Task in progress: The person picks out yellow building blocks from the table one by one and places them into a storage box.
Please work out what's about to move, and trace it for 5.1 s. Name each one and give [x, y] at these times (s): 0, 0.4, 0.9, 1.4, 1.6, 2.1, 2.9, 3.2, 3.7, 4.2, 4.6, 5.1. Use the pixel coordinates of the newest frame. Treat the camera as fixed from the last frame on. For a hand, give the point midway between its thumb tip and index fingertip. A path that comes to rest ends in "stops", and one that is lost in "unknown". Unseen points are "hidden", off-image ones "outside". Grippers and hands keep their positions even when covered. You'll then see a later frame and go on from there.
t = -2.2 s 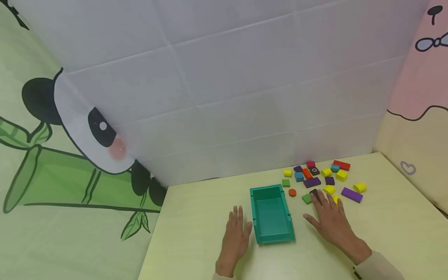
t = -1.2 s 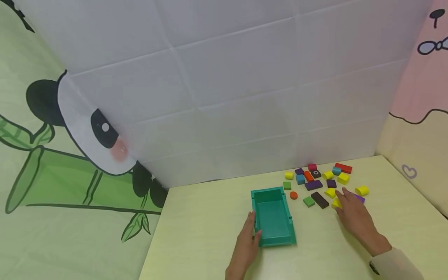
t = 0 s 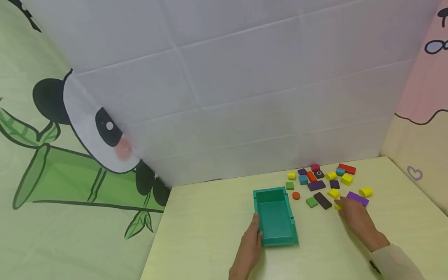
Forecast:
yellow cylinder block: [338, 207] [338, 207] [334, 206] [323, 200] [320, 199] [310, 196] [289, 201] [281, 205] [274, 215] [271, 223] [268, 227] [268, 226]
right hand: [329, 207] [329, 207] [326, 204] [315, 199] [312, 198] [301, 196] [281, 201] [273, 206] [266, 215] [262, 222] [260, 225] [258, 226]

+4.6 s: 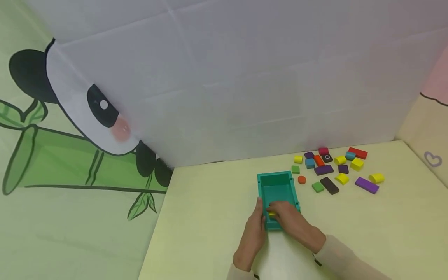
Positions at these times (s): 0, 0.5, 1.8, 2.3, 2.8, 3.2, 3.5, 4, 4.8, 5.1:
yellow cylinder block: [342, 179] [342, 179] [342, 179] [342, 179] [342, 179] [342, 176] [341, 177] [341, 177] [334, 172] [328, 171]
right hand: [263, 212] [261, 212] [269, 194] [317, 171] [332, 172] [332, 175] [330, 179] [331, 179] [324, 173] [318, 172]

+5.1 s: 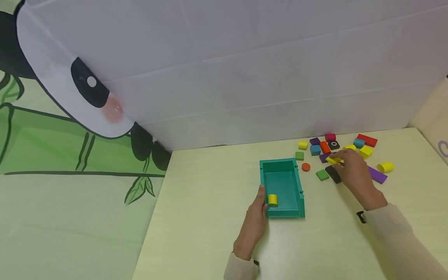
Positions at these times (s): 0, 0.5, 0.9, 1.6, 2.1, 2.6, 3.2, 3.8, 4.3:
yellow cylinder block: [334, 160] [311, 164] [294, 167] [280, 175] [276, 182] [274, 186] [273, 189] stops
right hand: [325, 162] [304, 166] [289, 171] [273, 178] [268, 183] [266, 186] [264, 187] stops

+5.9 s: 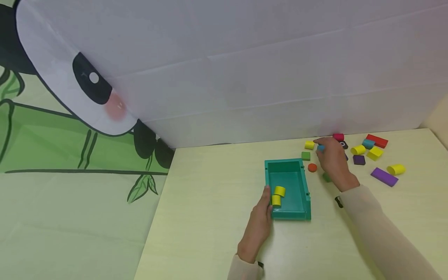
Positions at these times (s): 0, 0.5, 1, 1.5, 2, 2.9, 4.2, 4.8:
yellow cylinder block: [309, 145] [309, 145] [309, 144] [307, 145] [305, 147] [306, 144] [289, 153] [284, 167]
right hand: [309, 147] [307, 145] [303, 145] [299, 146] [298, 147] [299, 145] [282, 154] [275, 166]

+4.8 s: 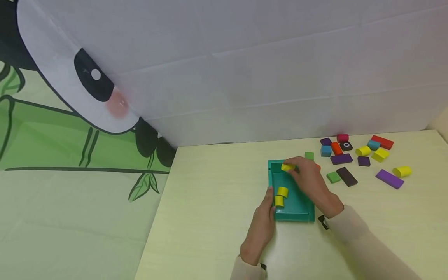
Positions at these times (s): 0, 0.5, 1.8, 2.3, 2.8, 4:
yellow cylinder block: [288, 167] [284, 172] [280, 179] stops
right hand: [279, 167] [275, 172] [272, 176] [271, 176] [271, 176] [289, 161]

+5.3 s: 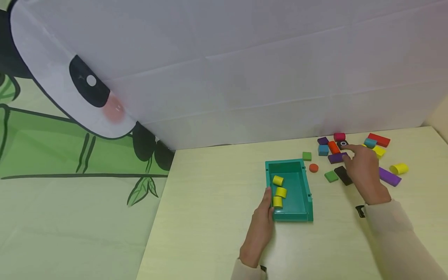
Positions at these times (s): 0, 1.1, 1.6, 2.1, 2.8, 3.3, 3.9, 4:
yellow cylinder block: hidden [359, 148] [358, 149] [357, 149] [356, 147] [346, 145] [329, 150] [327, 151]
right hand: [335, 151] [351, 146] [350, 148] [350, 148] [348, 145] [338, 144] [322, 149] [321, 150]

